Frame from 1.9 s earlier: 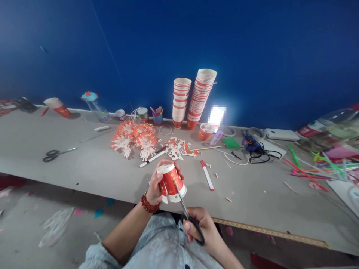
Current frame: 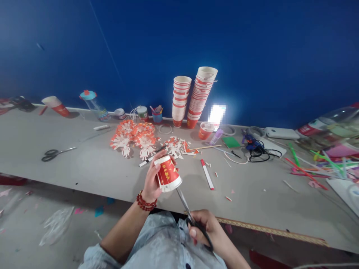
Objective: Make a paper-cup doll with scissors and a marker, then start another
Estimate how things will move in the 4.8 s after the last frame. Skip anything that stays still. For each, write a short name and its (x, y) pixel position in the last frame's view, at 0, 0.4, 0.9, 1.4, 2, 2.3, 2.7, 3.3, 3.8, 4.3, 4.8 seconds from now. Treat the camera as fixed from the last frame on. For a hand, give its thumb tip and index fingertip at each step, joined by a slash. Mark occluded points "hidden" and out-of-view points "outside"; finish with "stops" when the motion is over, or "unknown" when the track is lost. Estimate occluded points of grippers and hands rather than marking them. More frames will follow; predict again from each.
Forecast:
red and white paper cup with slits: (168, 173) (172, 177) (172, 178) (171, 179) (172, 181) (174, 183) (174, 185) (175, 184) (167, 174) (170, 180) (170, 180)
black-handled scissors: (191, 217) (188, 214) (188, 214) (187, 215) (186, 212) (187, 211) (186, 209) (187, 207) (186, 222) (187, 214) (187, 215)
left hand: (159, 163)/(165, 152) (164, 168)/(169, 156) (164, 169)/(169, 157) (164, 169)/(169, 161) (164, 171)/(171, 164) (168, 173)/(174, 165) (169, 175)/(175, 167) (170, 175)/(176, 166) (159, 164)/(165, 154) (162, 169)/(170, 161) (162, 170)/(169, 161)
right hand: (190, 230)/(194, 236) (186, 224)/(186, 231) (186, 223)/(187, 231) (185, 222)/(189, 229) (183, 222)/(189, 231) (183, 218)/(187, 227) (182, 217)/(186, 224) (180, 214)/(191, 222) (185, 237)/(193, 238) (188, 227)/(188, 233) (188, 227)/(186, 234)

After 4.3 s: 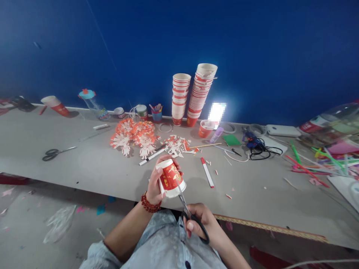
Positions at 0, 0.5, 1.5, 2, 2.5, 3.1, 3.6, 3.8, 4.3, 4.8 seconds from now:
red and white paper cup with slits: (171, 178) (171, 178) (171, 180) (173, 183) (173, 185) (174, 182) (167, 175) (170, 179) stops
black-handled scissors: (187, 212) (187, 213) (187, 212) (187, 211) (187, 208) (187, 205) (191, 216) (189, 212) stops
left hand: (162, 168)/(170, 159) (162, 168)/(170, 160) (163, 172)/(170, 162) (165, 174)/(173, 165) (168, 177)/(175, 167) (174, 178)/(172, 162) (160, 166)/(163, 155) (165, 170)/(167, 157) stops
right hand: (188, 224)/(188, 231) (189, 225)/(187, 232) (185, 223)/(190, 230) (183, 221)/(189, 227) (182, 215)/(188, 223) (178, 212)/(195, 219) (194, 229)/(194, 235) (189, 224)/(190, 232) (188, 223)/(189, 231) (187, 222)/(193, 230)

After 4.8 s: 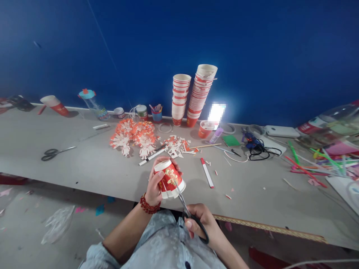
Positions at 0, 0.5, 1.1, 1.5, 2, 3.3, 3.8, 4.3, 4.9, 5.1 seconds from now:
black-handled scissors: (187, 212) (188, 212) (189, 210) (188, 207) (187, 203) (188, 213) (188, 213) (189, 214) (189, 212) (189, 211)
left hand: (164, 171)/(167, 159) (166, 174)/(170, 163) (169, 176)/(172, 165) (171, 178)/(175, 167) (175, 177)/(172, 162) (169, 173)/(168, 158) (169, 173)/(168, 160) (168, 173)/(168, 158) (169, 174)/(170, 163) (172, 177)/(173, 165)
right hand: (186, 222)/(192, 230) (186, 223)/(194, 229) (184, 218)/(190, 225) (183, 213)/(190, 222) (177, 211)/(196, 217) (188, 224)/(188, 231) (187, 223)/(190, 232) (186, 221)/(194, 228) (185, 221)/(193, 228) (186, 219)/(189, 226)

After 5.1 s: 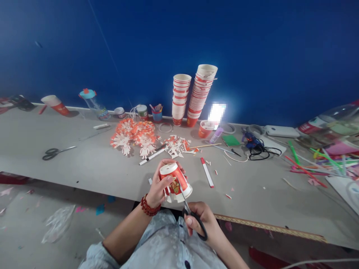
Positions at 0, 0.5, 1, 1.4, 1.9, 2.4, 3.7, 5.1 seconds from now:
red and white paper cup with slits: (175, 182) (177, 185) (176, 184) (171, 178) (170, 178) (171, 176) (173, 177) (175, 180)
black-handled scissors: (190, 210) (189, 208) (189, 206) (193, 213) (191, 220) (191, 212) stops
left hand: (172, 176)/(173, 165) (176, 181)/(176, 167) (175, 181)/(175, 166) (166, 170)/(166, 157) (163, 167)/(165, 152) (166, 165)/(164, 153) (169, 168)/(169, 158) (170, 168)/(171, 162)
right hand: (187, 218)/(190, 226) (184, 215)/(189, 223) (183, 212)/(192, 220) (192, 224)/(192, 227) (193, 235)/(197, 239) (192, 224)/(193, 230) (187, 220)/(191, 225) (184, 220)/(195, 225)

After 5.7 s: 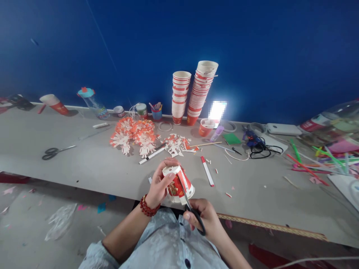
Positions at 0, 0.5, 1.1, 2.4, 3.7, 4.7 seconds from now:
left hand: (174, 173)/(176, 166) (174, 174)/(177, 167) (165, 163)/(169, 155) (167, 163)/(170, 157) (170, 166)/(171, 158) (176, 170)/(177, 161)
right hand: (184, 215)/(193, 220) (184, 215)/(193, 221) (187, 227)/(198, 227) (191, 220)/(200, 225) (187, 221)/(201, 223) (185, 218)/(198, 222)

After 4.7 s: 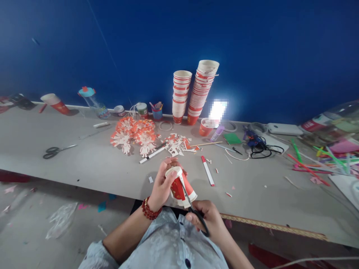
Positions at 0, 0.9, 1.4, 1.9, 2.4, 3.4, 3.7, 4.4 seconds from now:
red and white paper cup with slits: (181, 187) (173, 180) (175, 182) (175, 181) (175, 181) (178, 186) (179, 188) (181, 188)
black-handled scissors: (192, 208) (198, 219) (194, 215) (193, 212) (194, 212) (193, 211) stops
left hand: (176, 170)/(177, 160) (162, 162)/(168, 154) (164, 165)/(169, 155) (164, 164)/(169, 154) (164, 164)/(169, 154) (169, 168)/(174, 158) (171, 170)/(175, 158) (173, 171)/(177, 159)
right hand: (185, 218)/(199, 221) (199, 236)/(203, 237) (191, 227)/(195, 230) (191, 224)/(196, 228) (190, 221)/(203, 222) (187, 223)/(202, 222) (186, 220)/(200, 223) (185, 220)/(201, 219)

